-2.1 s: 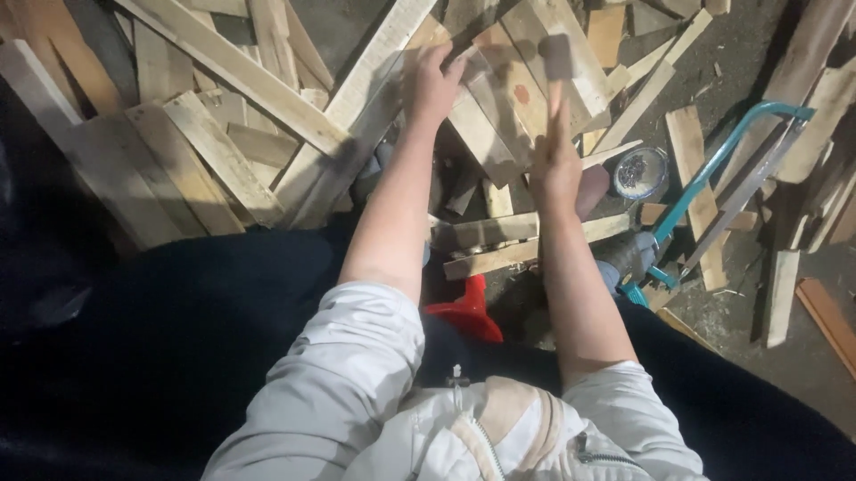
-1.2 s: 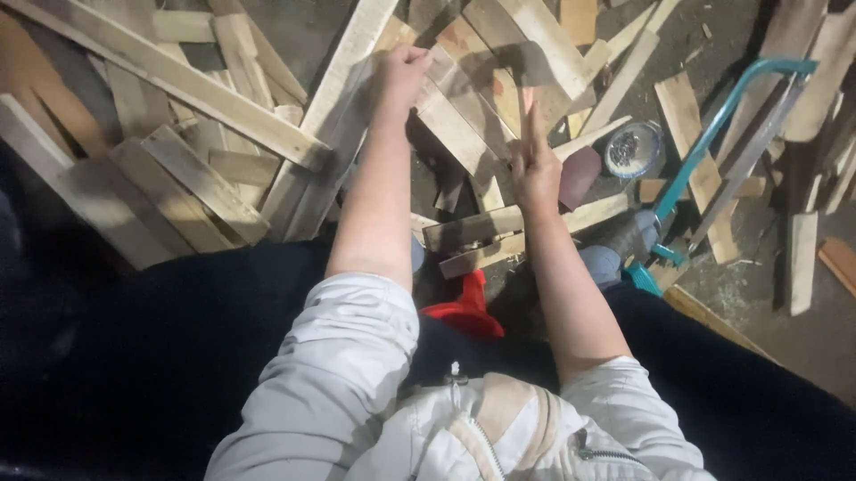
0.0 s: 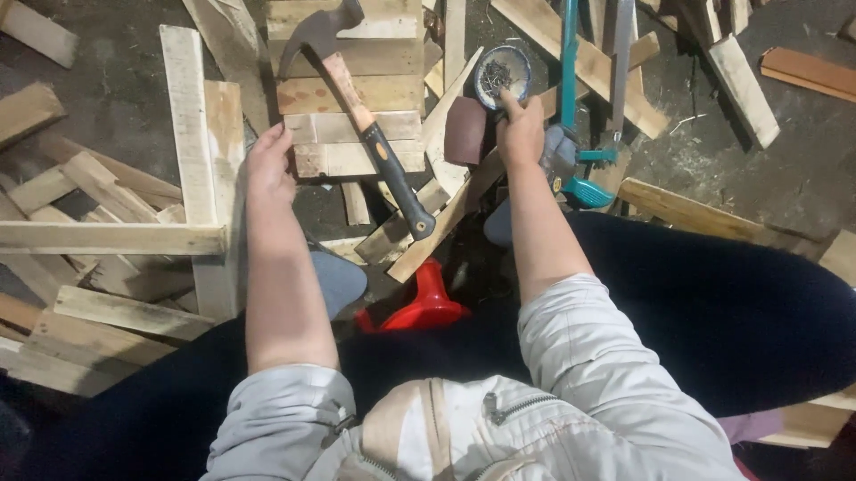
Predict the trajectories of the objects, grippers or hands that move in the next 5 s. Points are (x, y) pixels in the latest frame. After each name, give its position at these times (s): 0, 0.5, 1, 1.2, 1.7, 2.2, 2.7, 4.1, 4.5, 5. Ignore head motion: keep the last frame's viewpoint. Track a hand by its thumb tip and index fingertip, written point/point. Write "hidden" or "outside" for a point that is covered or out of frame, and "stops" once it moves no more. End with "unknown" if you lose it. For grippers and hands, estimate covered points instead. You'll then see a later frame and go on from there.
claw hammer with wooden handle and black grip: (362, 120) (362, 120) (362, 120) (362, 120) (362, 120) (362, 120) (362, 120) (362, 120) (372, 115) (423, 95)
left hand: (287, 127)/(282, 122) (288, 130)/(281, 124) (287, 128)/(281, 124) (287, 127)/(281, 123) (287, 136)/(284, 127) (286, 135)/(281, 125) (288, 131)/(288, 126) (404, 112)/(401, 105) (351, 137)/(349, 132) (380, 132)/(389, 134)
right hand: (507, 122)/(502, 93) (501, 118)/(494, 104) (494, 119)/(495, 103) (494, 116)/(496, 108) (494, 117)/(495, 103) (511, 97)/(510, 90) (519, 88)/(511, 90) (412, 101)/(417, 101) (396, 171)/(399, 130) (421, 132)/(435, 106)

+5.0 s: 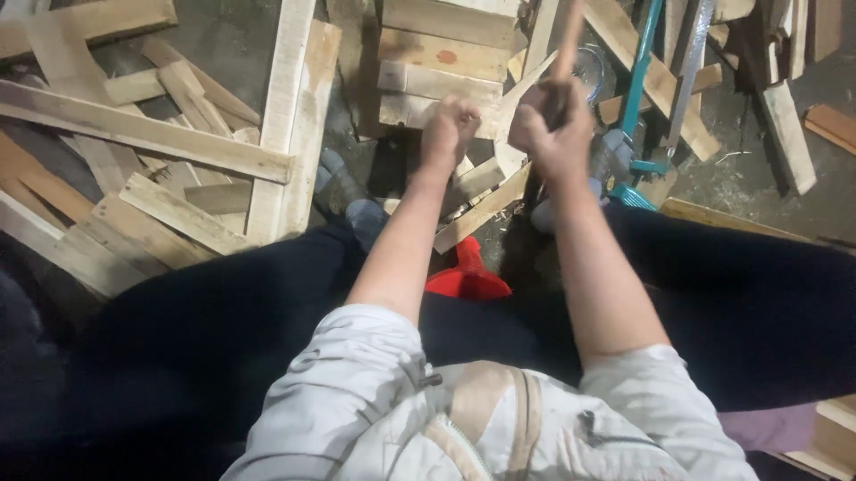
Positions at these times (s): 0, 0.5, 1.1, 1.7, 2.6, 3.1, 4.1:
claw hammer with wooden handle and black grip: (563, 67) (541, 164) (549, 165) (555, 162) (578, 137) (520, 124) (507, 96)
small box made of wooden slats: (444, 51) (461, 55) (462, 56) (462, 55) (453, 53) (441, 57) (414, 54)
left hand: (461, 108)/(469, 111) (495, 128)/(488, 124) (487, 111)/(495, 123) (485, 109)/(494, 120) (486, 125)/(484, 127) (375, 61)/(353, 51) (380, 98)/(365, 94)
right hand: (521, 111)/(541, 88) (535, 186)/(534, 177) (534, 174)/(545, 176) (537, 166)/(552, 174) (559, 140)/(568, 133) (492, 120)/(508, 112) (487, 91)/(498, 96)

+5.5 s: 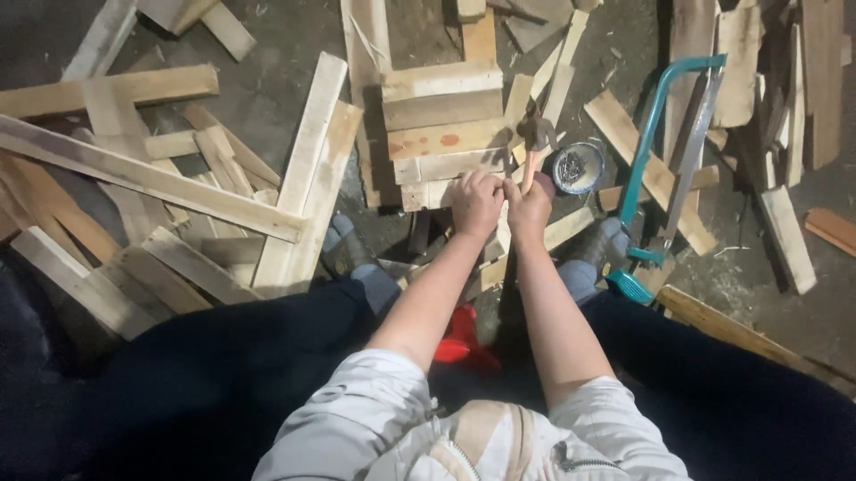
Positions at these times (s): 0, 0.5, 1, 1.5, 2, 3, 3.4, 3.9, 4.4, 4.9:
claw hammer with wooden handle and black grip: (527, 184) (522, 185) (537, 191) (524, 187) (545, 223) (544, 222) (540, 221) (546, 220) (543, 216) (539, 217)
right hand: (507, 182)/(515, 193) (501, 182)/(509, 195) (517, 185)/(523, 186) (507, 183)/(510, 185) (531, 220)/(535, 224) (531, 224)/(539, 232) (527, 227)/(537, 235) (538, 222)/(543, 230) (529, 222)/(539, 213) (525, 221)/(536, 225)

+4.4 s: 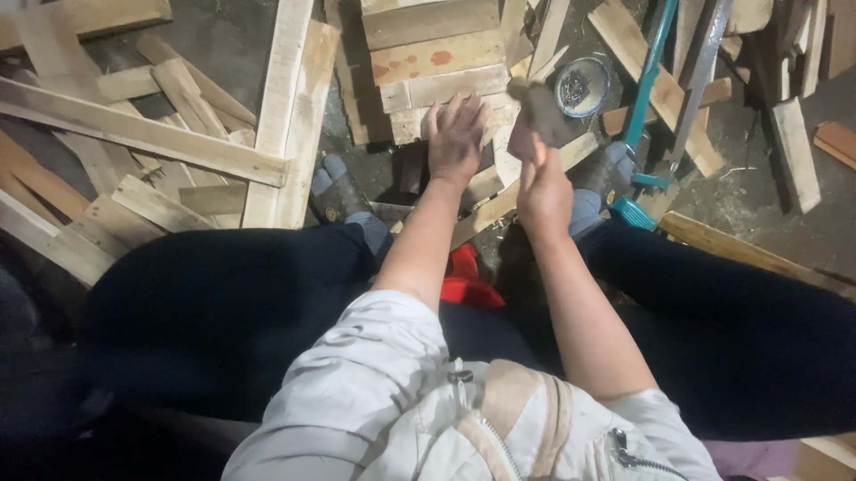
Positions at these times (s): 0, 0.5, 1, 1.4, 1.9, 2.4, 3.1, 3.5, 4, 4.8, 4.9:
claw hammer with wooden handle and black grip: (540, 152) (536, 152) (536, 161) (535, 160) (534, 160) (533, 157) (538, 152) (533, 159) (572, 136) (554, 148) (552, 151)
left hand: (487, 127)/(487, 107) (489, 125)/(487, 106) (492, 109)/(483, 103) (493, 109)/(496, 108) (497, 106)/(499, 106) (483, 106)/(482, 73) (471, 129)/(456, 85) (474, 131)/(460, 91) (473, 128)/(455, 85) stops
right hand: (524, 159)/(535, 149) (521, 158)/(533, 162) (525, 170)/(533, 171) (524, 168)/(531, 168) (523, 171)/(532, 161) (521, 168)/(530, 166) (528, 164)/(540, 161) (520, 165)/(532, 166) (563, 142)/(564, 137) (551, 141)/(545, 161) (546, 150)/(544, 168)

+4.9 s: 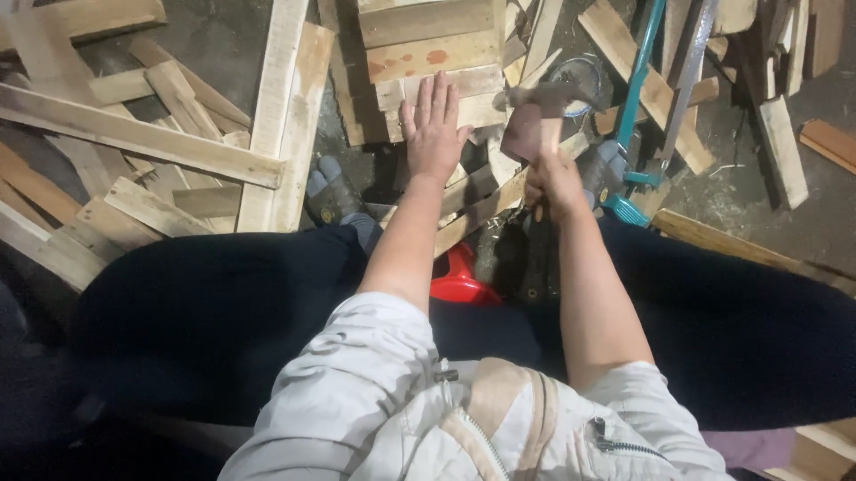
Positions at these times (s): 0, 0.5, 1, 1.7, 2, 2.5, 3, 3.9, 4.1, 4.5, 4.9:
claw hammer with wooden handle and black grip: (550, 150) (546, 150) (553, 143) (542, 146) (546, 145) (556, 145) (559, 139) (538, 149) (534, 149) (522, 160) (504, 170)
left hand: (470, 127)/(451, 85) (467, 127)/(451, 85) (468, 126)/(452, 84) (469, 127)/(451, 82) (465, 128)/(453, 85) (466, 131)/(454, 88) (470, 128)/(457, 86) (467, 128)/(453, 84) (425, 105)/(412, 77) (385, 85)/(384, 90) (381, 87)/(375, 79)
right hand: (544, 148)/(541, 167) (546, 143)/(538, 163) (544, 146)/(538, 153) (526, 157)/(537, 133) (532, 155)/(542, 136) (539, 152)/(553, 129) (542, 152)/(549, 129) (525, 153)/(530, 158) (523, 158)/(534, 158) (513, 162)/(521, 165) (494, 170)/(505, 174)

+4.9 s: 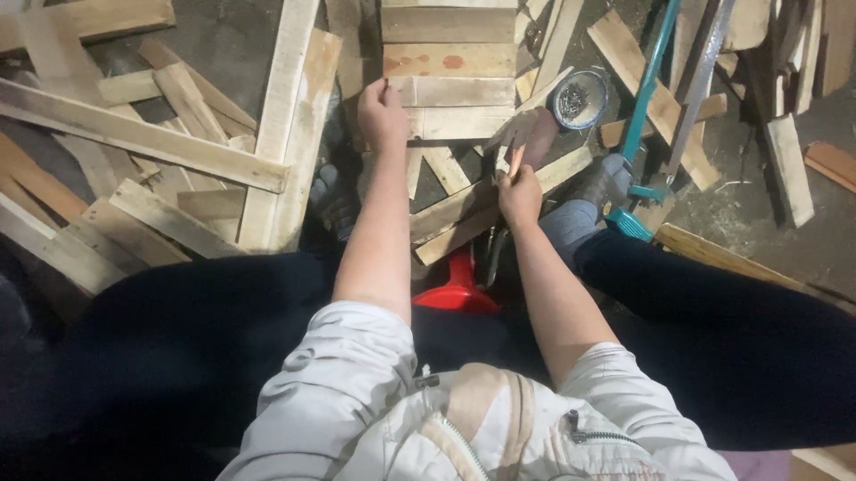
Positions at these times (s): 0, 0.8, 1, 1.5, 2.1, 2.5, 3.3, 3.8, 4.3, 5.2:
claw hammer with wooden handle and black grip: (512, 176) (512, 194) stops
left hand: (392, 91)/(387, 83) (377, 93)/(376, 93) (377, 94)/(377, 95) (386, 88)/(385, 92) (385, 87)/(384, 85) (386, 87)/(381, 79) (384, 93)/(385, 88) (397, 99)/(396, 90) (393, 111)/(390, 97) (404, 105)/(398, 105)
right hand: (502, 176)/(513, 180) (595, 129)/(596, 123) (594, 117)/(598, 116) (587, 116)/(592, 114) (607, 107)/(617, 108) (601, 112)/(611, 111) (573, 80)/(573, 80) (427, 86)/(425, 86) (410, 94)/(415, 99) (538, 121)/(551, 112)

